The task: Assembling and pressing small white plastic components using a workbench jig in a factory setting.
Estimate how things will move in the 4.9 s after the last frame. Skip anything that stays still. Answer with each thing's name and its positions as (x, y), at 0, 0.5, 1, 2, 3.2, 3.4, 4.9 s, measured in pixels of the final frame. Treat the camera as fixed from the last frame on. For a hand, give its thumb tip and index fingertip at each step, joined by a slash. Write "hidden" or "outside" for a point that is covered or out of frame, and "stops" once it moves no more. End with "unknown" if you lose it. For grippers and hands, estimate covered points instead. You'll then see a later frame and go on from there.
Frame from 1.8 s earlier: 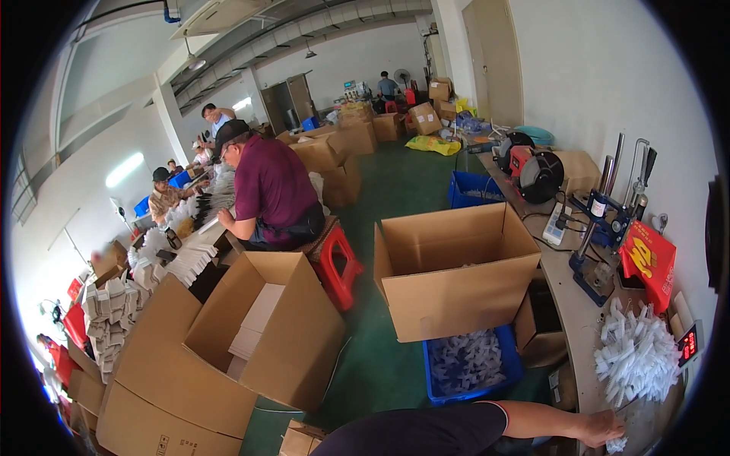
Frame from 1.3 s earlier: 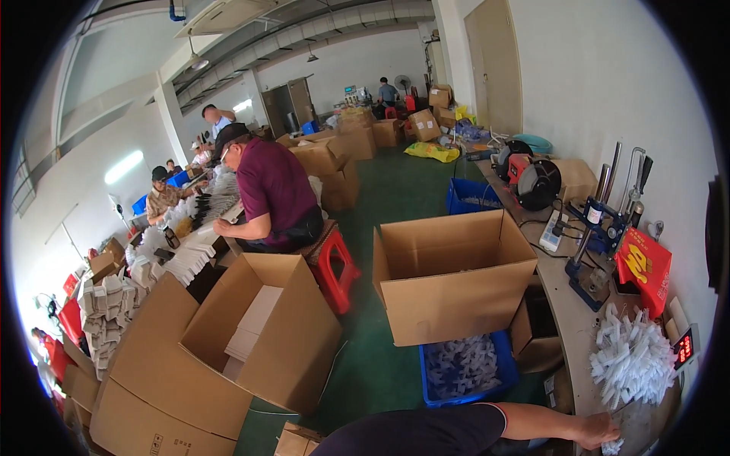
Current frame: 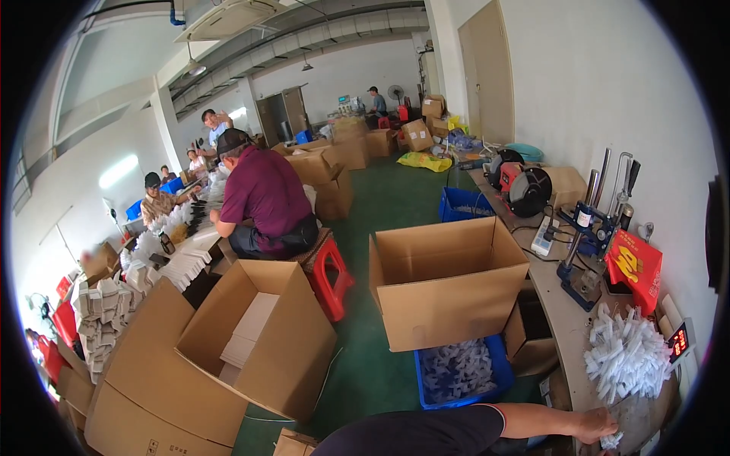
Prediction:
left hand: (597, 438)/(604, 431) (597, 437)/(604, 429) (596, 437)/(605, 430) (597, 437)/(605, 430) (597, 440)/(606, 433) (598, 438)/(605, 430) (611, 438)/(620, 434)

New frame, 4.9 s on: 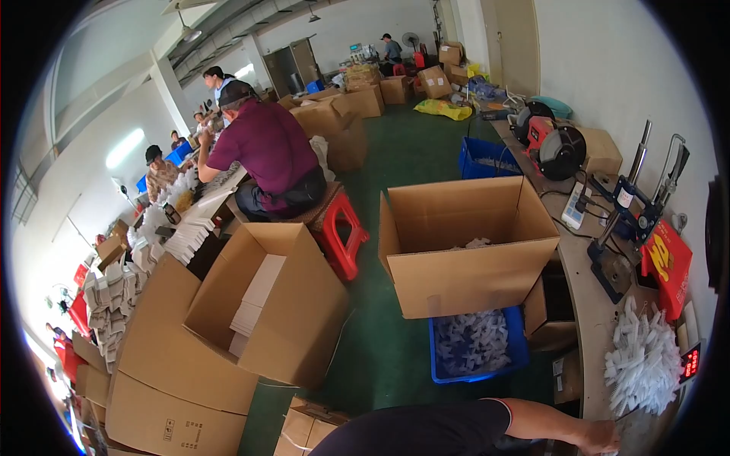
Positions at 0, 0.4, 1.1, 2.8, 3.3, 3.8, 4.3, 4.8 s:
bunch of small white brushes: hidden hidden (609, 454) outside (600, 452) (631, 440) (623, 455) (623, 455)
left hand: (609, 450)/(618, 447) (610, 446)/(619, 443) (606, 451)/(613, 448) outside/(597, 455) (601, 444)/(610, 447) (630, 446)/(629, 442) outside/(628, 452) (623, 455)/(628, 451)

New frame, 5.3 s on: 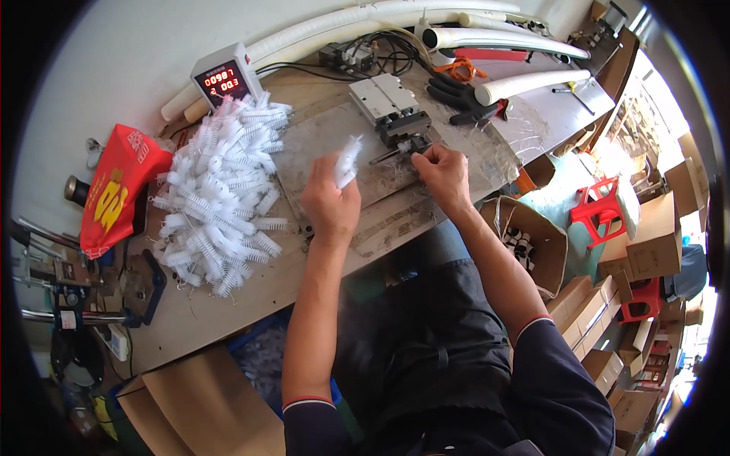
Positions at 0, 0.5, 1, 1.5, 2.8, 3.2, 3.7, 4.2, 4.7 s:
bunch of small white brushes: (347, 162) (353, 167) (379, 168) (356, 177) (386, 183) (393, 185) (427, 179) (423, 168) (401, 163)
single small white bristle brush: (409, 148) (418, 170) (415, 168) (421, 157) (415, 178) (422, 178) hidden hidden hidden
left hand: (351, 162)/(343, 158) (355, 168)/(346, 162) (368, 179)/(369, 158) (365, 179)/(364, 182) (406, 190)/(406, 196) (413, 192)/(412, 197) (429, 192)/(433, 184) (424, 185)/(428, 182) (400, 178)/(406, 176)
right hand: (418, 160)/(423, 167) (426, 173)/(431, 180) (422, 172)/(428, 177) (434, 167)/(430, 158) (426, 178)/(421, 180) (433, 176)/(426, 178) (447, 168)/(445, 174) (440, 148)/(438, 153) (433, 167)/(443, 181)

